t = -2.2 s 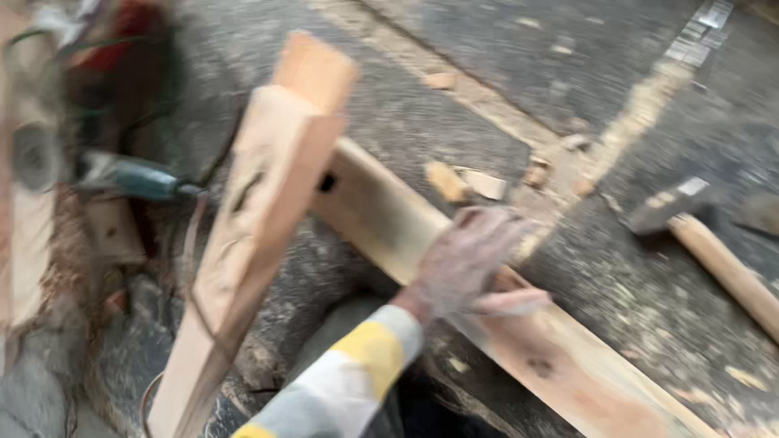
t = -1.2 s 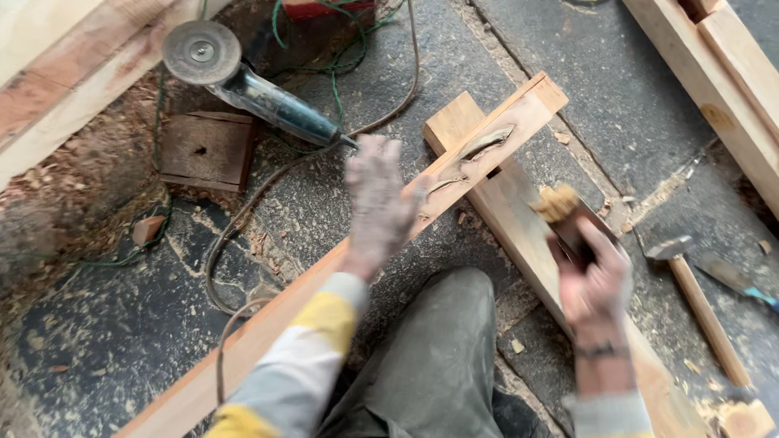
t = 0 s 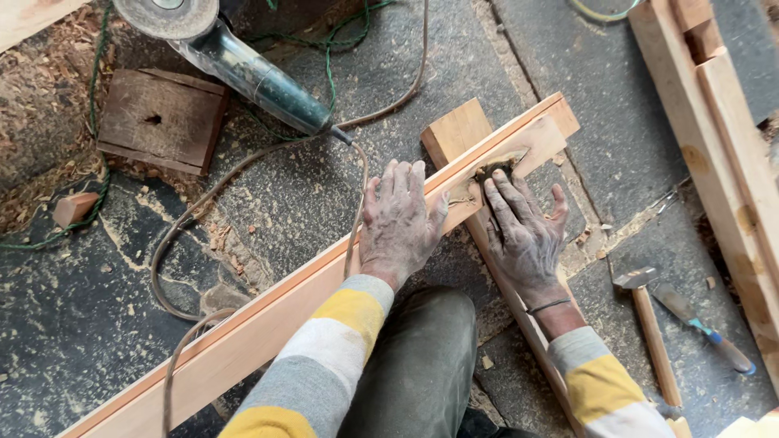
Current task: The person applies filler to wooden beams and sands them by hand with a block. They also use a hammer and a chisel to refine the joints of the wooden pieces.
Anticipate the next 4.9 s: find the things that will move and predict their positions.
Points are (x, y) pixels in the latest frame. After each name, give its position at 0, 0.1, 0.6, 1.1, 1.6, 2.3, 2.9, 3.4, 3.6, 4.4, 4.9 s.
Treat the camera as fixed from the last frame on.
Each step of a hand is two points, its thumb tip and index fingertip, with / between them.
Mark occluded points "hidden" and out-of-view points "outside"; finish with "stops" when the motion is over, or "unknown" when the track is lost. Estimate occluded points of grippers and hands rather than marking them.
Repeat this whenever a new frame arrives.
long grooved wooden beam with a knot: (319, 286) (320, 286) (321, 284) (322, 283) (321, 284) (322, 282) (321, 269) (321, 277) (319, 273) stops
flat dark putty scraper: (495, 178) (496, 178) (526, 193) (562, 177) (584, 189) (502, 210) (520, 210) (487, 219) (514, 219) (475, 214) (541, 228)
right hand: (489, 216)/(488, 181) (493, 219)/(488, 184) (540, 203)/(524, 189) (572, 184)/(572, 169) (584, 195)/(599, 175) (509, 208)/(525, 176) (531, 212)/(537, 200) (493, 215)/(498, 209) (514, 223)/(525, 219) (468, 250)/(458, 216) (541, 240)/(544, 220)

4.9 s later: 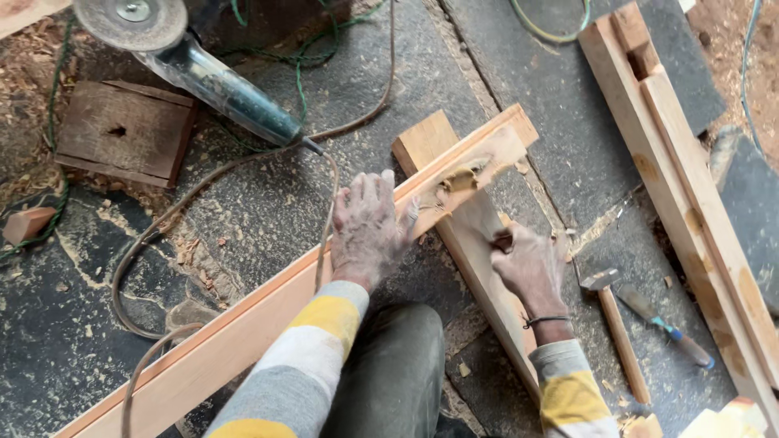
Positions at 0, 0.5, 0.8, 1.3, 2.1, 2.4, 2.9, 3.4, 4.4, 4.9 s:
flat dark putty scraper: (502, 240) (522, 156) (514, 180) (468, 205) (495, 175) (493, 175) (533, 171) (484, 189) (505, 154) (532, 162)
right hand: (503, 251)/(504, 232) (537, 160)/(517, 152) (521, 184)/(502, 186) (476, 211)/(462, 201) (497, 195)/(493, 177) (494, 201)/(489, 183) (530, 170)/(516, 171) (489, 211)/(473, 193) (515, 173)/(493, 162) (529, 163)/(527, 149)

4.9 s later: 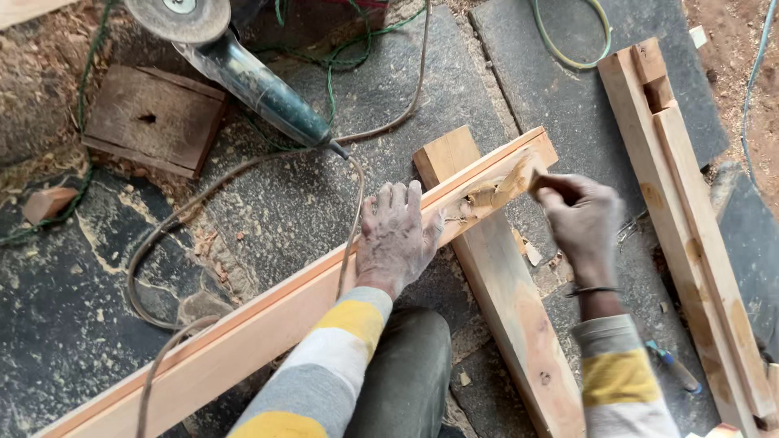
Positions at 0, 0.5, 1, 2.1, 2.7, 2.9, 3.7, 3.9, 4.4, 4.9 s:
long grooved wooden beam with a knot: (316, 287) (316, 285) (317, 286) (318, 287) (314, 289) (307, 305) (282, 314) stops
flat dark putty scraper: (550, 186) (485, 197) (512, 182) (484, 205) (542, 198) (520, 197) (496, 212) (424, 245) (417, 228) hidden
left hand: (441, 214)/(415, 184) (443, 214)/(416, 188) (443, 214)/(414, 187) (441, 215)/(420, 183) (428, 208)/(415, 176) (412, 243)/(400, 207) (385, 270)/(377, 227) (386, 271)/(378, 226) (382, 270)/(377, 222) (387, 266)/(380, 221)
right hand: (548, 187)/(547, 174) (500, 209)/(485, 193) (527, 203)/(503, 191) (483, 207)/(488, 198) (525, 203)/(521, 187) (522, 199)/(514, 183) (498, 212)/(486, 204) (436, 242)/(429, 231) (419, 259)/(411, 218) (445, 185)/(451, 189)

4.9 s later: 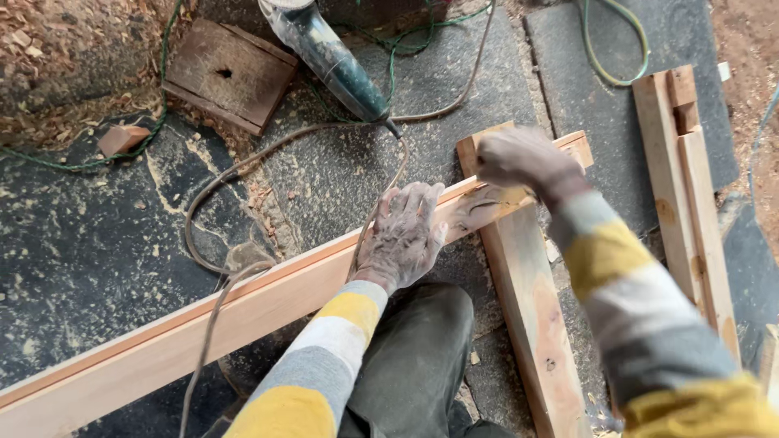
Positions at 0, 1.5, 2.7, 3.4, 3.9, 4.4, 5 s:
flat dark putty scraper: hidden (510, 215) (486, 214) (480, 211) (536, 201) (451, 233) (597, 168)
left hand: (440, 226)/(437, 186) (434, 232)/(432, 186) (433, 232)/(432, 186) (430, 237)/(425, 191) stops
right hand: (493, 163)/(497, 169) (527, 229)/(513, 211) (487, 233)/(476, 213) (495, 233)/(470, 210) (531, 202)/(520, 199) (455, 231)/(444, 215) (596, 176)/(589, 162)

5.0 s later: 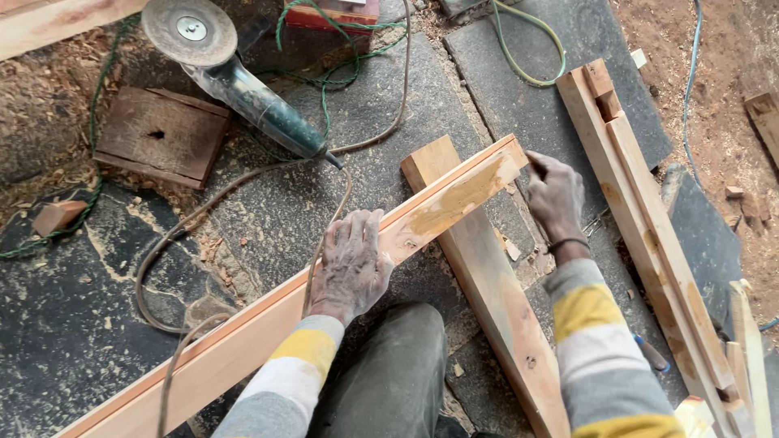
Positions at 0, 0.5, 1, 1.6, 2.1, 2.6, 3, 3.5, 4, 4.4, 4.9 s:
flat dark putty scraper: (534, 164) (498, 192) (457, 226) (432, 247) (427, 245) (415, 243) (444, 231) (472, 233) (508, 188) (482, 197) (483, 192)
right hand: (535, 172)/(527, 160) (496, 191)/(490, 186) (458, 227)/(452, 228) (437, 259)/(433, 239) (437, 260)/(419, 238) (428, 255)/(404, 238) (433, 236)/(431, 231) (470, 240)/(468, 229) (516, 201)/(514, 184) (481, 220)/(481, 197) (467, 214)/(482, 192)

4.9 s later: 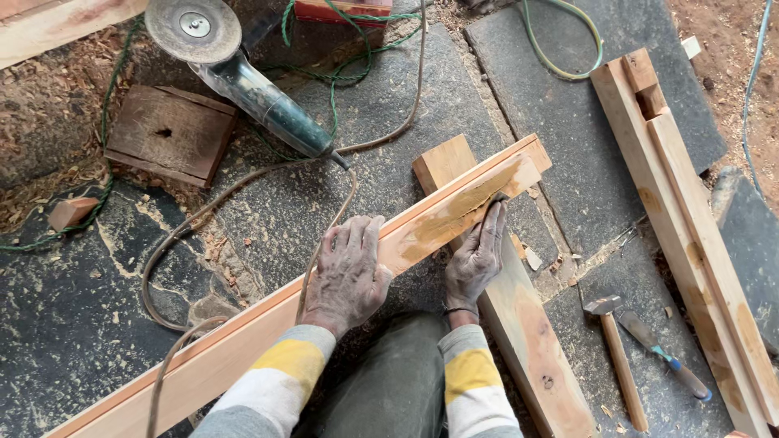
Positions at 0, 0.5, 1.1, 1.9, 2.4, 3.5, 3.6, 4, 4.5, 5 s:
flat dark putty scraper: (499, 202) (511, 224) (517, 212) (536, 187) (528, 210) (503, 205) (503, 206) (535, 207) (500, 198) (527, 203)
right hand: (481, 225)/(498, 202) (512, 236)/(519, 219) (519, 217)/(526, 202) (537, 187)/(528, 180) (517, 214)/(509, 202) (506, 218)/(500, 204) (509, 217)/(498, 204) (537, 216)/(521, 213) (521, 217)/(497, 199) (556, 213)/(524, 209)

